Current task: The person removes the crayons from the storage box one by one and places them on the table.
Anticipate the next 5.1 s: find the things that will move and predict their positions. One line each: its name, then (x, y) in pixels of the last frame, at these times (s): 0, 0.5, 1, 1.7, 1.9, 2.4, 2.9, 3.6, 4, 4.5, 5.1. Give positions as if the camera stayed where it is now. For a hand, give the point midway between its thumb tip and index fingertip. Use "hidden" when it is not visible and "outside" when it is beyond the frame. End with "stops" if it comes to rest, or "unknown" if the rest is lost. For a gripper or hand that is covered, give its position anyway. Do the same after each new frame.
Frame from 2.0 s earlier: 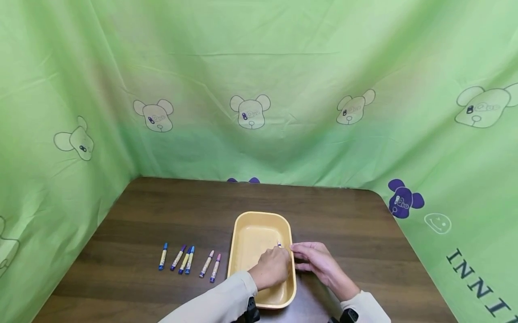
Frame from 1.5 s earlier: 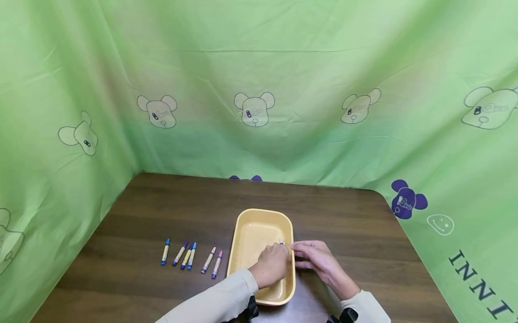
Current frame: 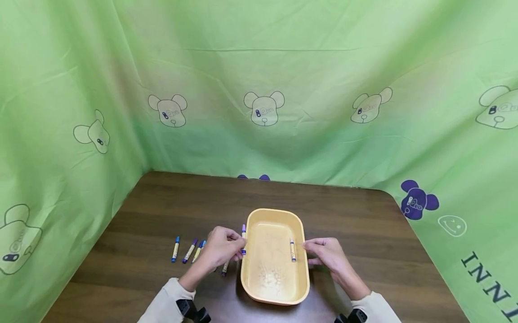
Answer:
purple crayon: (244, 240) (230, 243) (232, 253) (237, 255) (237, 255) (240, 260) stops
left hand: (259, 244) (245, 250) (246, 262) (251, 264) (251, 264) (249, 233) (274, 226) (308, 231) (310, 244) (309, 248) (311, 251)

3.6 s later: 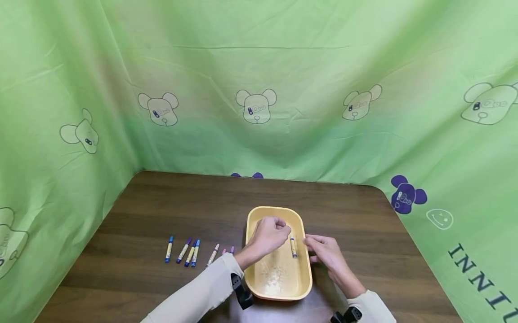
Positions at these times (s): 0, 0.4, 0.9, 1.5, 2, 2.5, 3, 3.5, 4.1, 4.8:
white crayon: (293, 247) (293, 247) (293, 247) hidden hidden hidden hidden hidden (277, 239) (247, 231)
left hand: (301, 228) (304, 241) (303, 245) (305, 247) (310, 246) (311, 247) (309, 247) (302, 247) (290, 247) (261, 238)

